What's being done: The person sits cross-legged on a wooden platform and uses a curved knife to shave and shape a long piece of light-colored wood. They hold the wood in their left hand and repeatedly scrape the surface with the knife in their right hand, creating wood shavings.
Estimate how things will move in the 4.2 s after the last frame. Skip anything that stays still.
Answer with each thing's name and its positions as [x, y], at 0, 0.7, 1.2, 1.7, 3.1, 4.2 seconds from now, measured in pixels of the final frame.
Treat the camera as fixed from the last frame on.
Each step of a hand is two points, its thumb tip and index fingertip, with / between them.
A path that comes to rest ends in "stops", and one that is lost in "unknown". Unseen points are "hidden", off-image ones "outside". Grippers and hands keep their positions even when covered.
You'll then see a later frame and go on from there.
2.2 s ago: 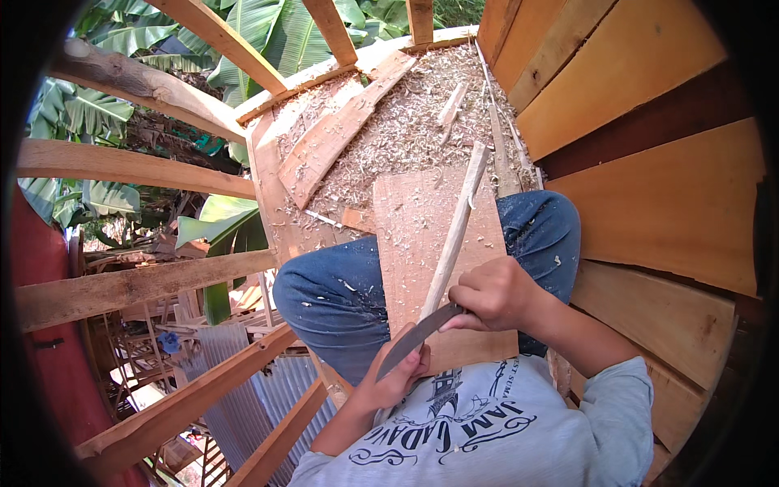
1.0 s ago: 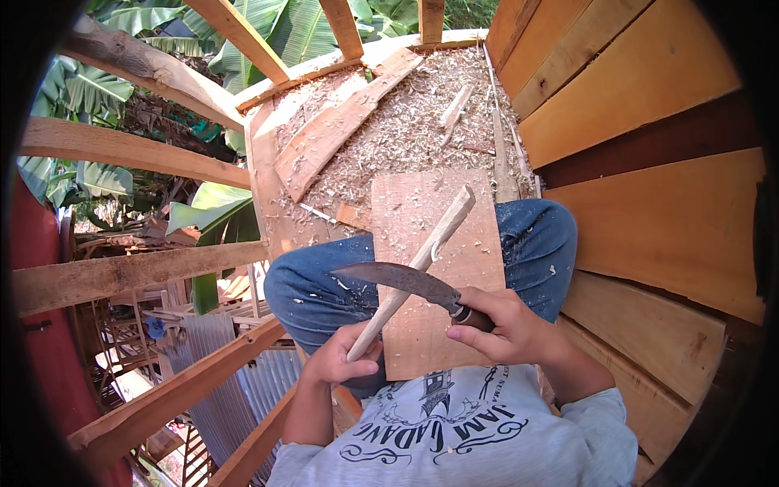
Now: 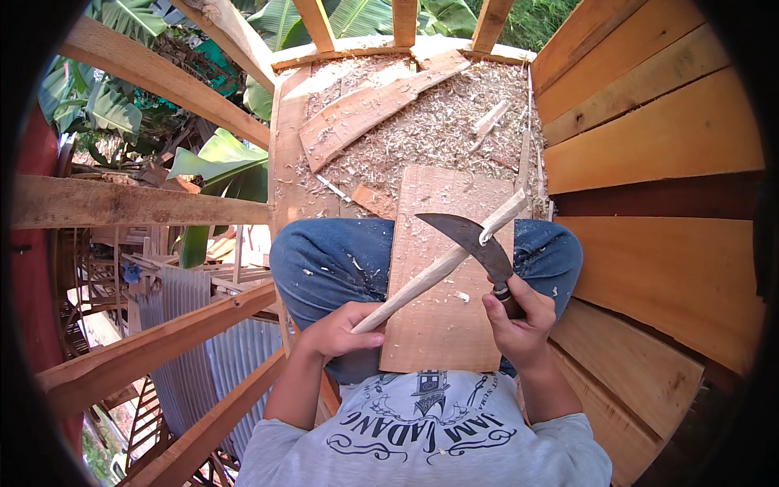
curved knife: [482, 245] [431, 285] [508, 218] [487, 229] [484, 213] [445, 246]
long light-colored wooden stick: [436, 270] [425, 258] [435, 266] [430, 256] [418, 253] [417, 254]
left hand: [389, 342]/[380, 333] [389, 334]/[378, 326] [401, 331]/[408, 318] [391, 333]/[383, 325] [393, 325]/[379, 320] [393, 324]/[377, 323]
right hand: [482, 298]/[494, 274] [466, 311]/[459, 296] [501, 272]/[494, 262] [501, 282]/[491, 270] [500, 264]/[489, 253] [475, 274]/[467, 267]

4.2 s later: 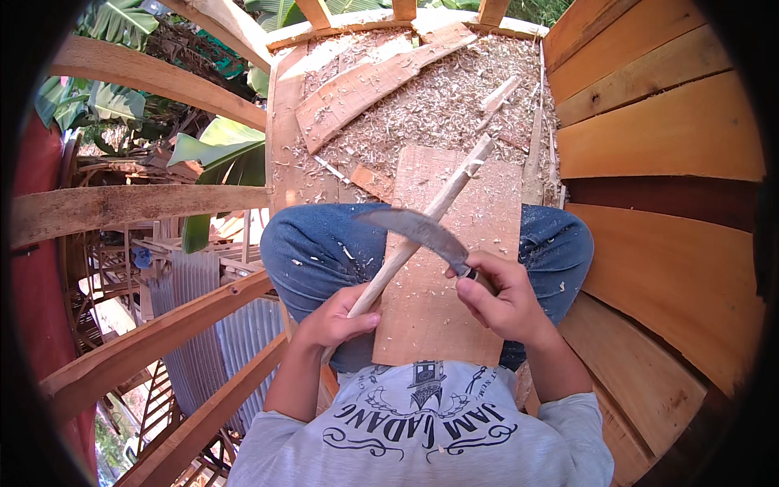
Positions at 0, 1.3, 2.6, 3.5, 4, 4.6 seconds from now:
curved knife: [437, 239] [575, 178] [460, 264] [472, 285] [475, 257] [418, 321]
long light-colored wooden stick: [410, 245] [410, 236] [424, 268] [422, 290] stops
left hand: [382, 320]/[368, 317] [379, 321]/[365, 318] [379, 347]/[370, 333] [382, 369]/[377, 361] [382, 368]/[390, 342] [384, 367]/[388, 347]
right hand: [468, 271]/[461, 262] [552, 234]/[549, 222] [463, 287]/[506, 284] [463, 309]/[516, 301] [462, 289]/[500, 279] [430, 325]/[475, 302]

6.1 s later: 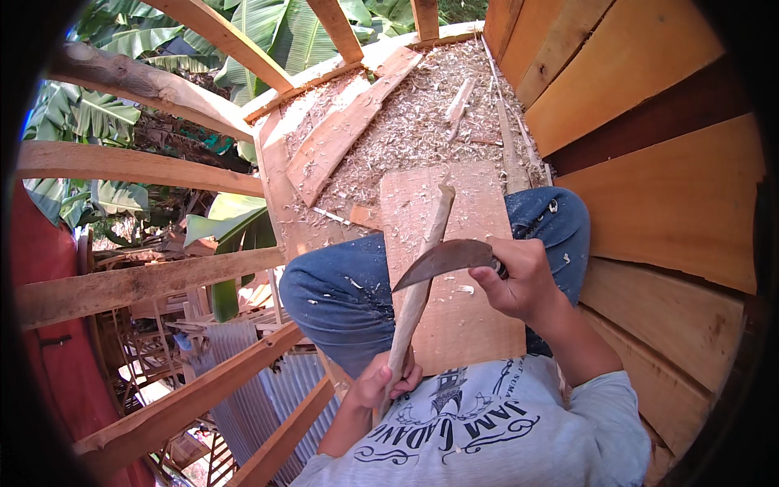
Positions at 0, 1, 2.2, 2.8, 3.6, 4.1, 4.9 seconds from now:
curved knife: [458, 254] [456, 224] [433, 319] [471, 204] [480, 238] [493, 240] [479, 275]
long light-colored wooden stick: [415, 298] [415, 290] [428, 291] [430, 285] [444, 295] [451, 297] [433, 281]
left hand: [382, 368]/[403, 374] [387, 363]/[408, 372] [388, 364]/[408, 371] [392, 355]/[413, 367] [402, 355]/[421, 366] [405, 363]/[419, 375] [419, 371]/[414, 359]
right hand: [456, 283]/[489, 269] [462, 245]/[498, 235] [446, 315]/[469, 289] [474, 223]/[503, 219] [468, 262]/[497, 250] [496, 251]/[508, 245] [474, 293]/[498, 283]

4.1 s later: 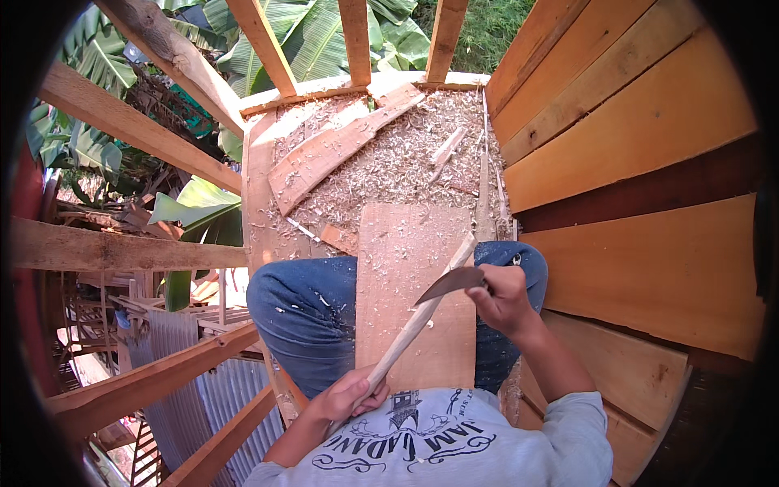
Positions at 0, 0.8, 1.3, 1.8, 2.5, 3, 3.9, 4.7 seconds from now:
curved knife: [461, 279] [444, 308] [452, 284] [446, 290] [444, 309] [438, 306] [419, 319] [433, 301]
long light-colored wooden stick: [414, 325] [397, 308] [409, 325] [410, 326] [416, 311] [410, 313] [406, 306] [409, 319]
left hand: [366, 380]/[374, 394] [376, 390]/[371, 378] [385, 397]/[377, 385] [386, 395]/[372, 385] [389, 388]/[376, 376] [387, 390]/[374, 377] [386, 384]/[372, 371] [389, 391]/[377, 379]
right hand: [463, 288]/[473, 285] [438, 323]/[459, 317] [447, 300]/[481, 300] [447, 312]/[487, 307] [445, 318]/[486, 309] [438, 321]/[480, 313] [420, 335]/[462, 324] [435, 309]/[473, 302]

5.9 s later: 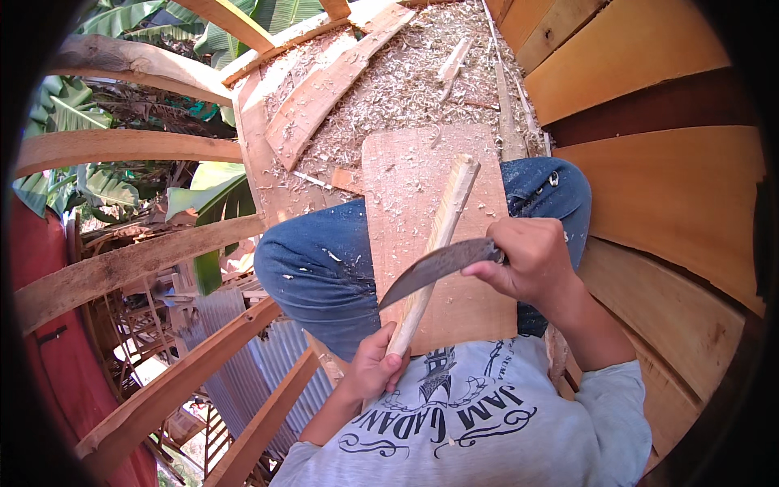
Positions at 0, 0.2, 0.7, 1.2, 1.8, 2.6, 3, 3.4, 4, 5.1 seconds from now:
curved knife: [452, 258] [466, 217] [467, 211] [467, 200] [466, 217] [471, 202] [425, 273] [458, 193] [430, 234] [421, 203]
long light-colored wooden stick: [428, 262] [431, 263] [432, 264] [426, 262] [427, 266] [434, 263] [415, 264] [424, 259] [383, 267] [381, 251]
left hand: [395, 355]/[411, 345] [400, 354]/[411, 349] [408, 350]/[412, 331] [405, 358]/[411, 335] [402, 350]/[404, 343] [407, 354]/[410, 341] [394, 355]/[397, 346] [397, 346]/[398, 341] [347, 349]/[355, 340] [349, 334]/[354, 328]
right hand: [456, 276]/[505, 255] [468, 243]/[510, 237] [467, 241]/[499, 227] [467, 222]/[496, 220] [453, 258]/[478, 243] [468, 226]/[483, 224] [436, 282]/[467, 261] [448, 238]/[473, 231] [485, 286]/[479, 276] [451, 274]/[442, 267]

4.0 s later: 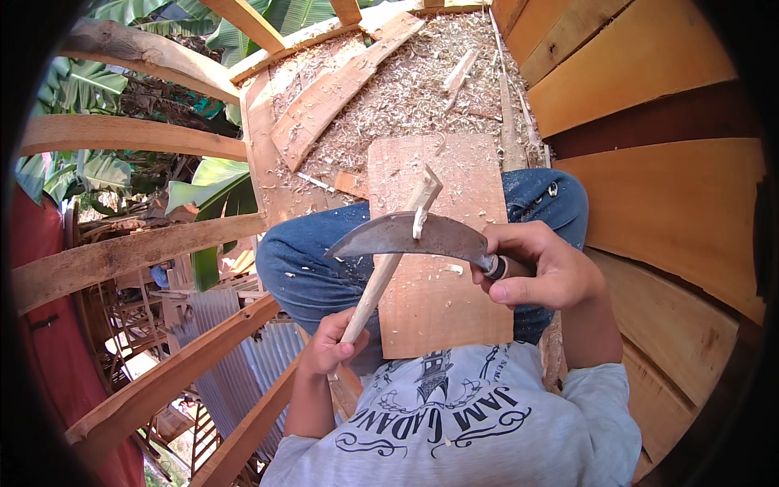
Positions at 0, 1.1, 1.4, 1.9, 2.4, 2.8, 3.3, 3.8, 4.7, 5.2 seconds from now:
curved knife: [436, 236] [427, 207] [398, 254] [400, 243] [408, 229] [427, 182] [393, 250] [478, 163] [435, 229] [588, 93]
long light-colored wooden stick: [385, 269] [384, 253] [378, 253] [382, 252] [382, 252] [380, 247] [377, 249] [380, 249] [398, 239] [417, 243]
left hand: [347, 347]/[353, 340] [350, 333]/[353, 328] [352, 332]/[353, 328] [357, 334]/[353, 327] [356, 330]/[353, 325] [355, 328]/[354, 323] [352, 328]/[353, 324] [353, 329]/[355, 325] [376, 323]/[373, 309] [386, 321]/[375, 310]
right hand: [487, 287]/[481, 277] [453, 276]/[444, 269] [436, 288]/[428, 287] [431, 280]/[424, 283] [438, 269]/[426, 269] [459, 230]/[448, 232] [428, 284]/[428, 271] [490, 222]/[481, 226] [433, 243]/[475, 240] [579, 110]/[574, 153]

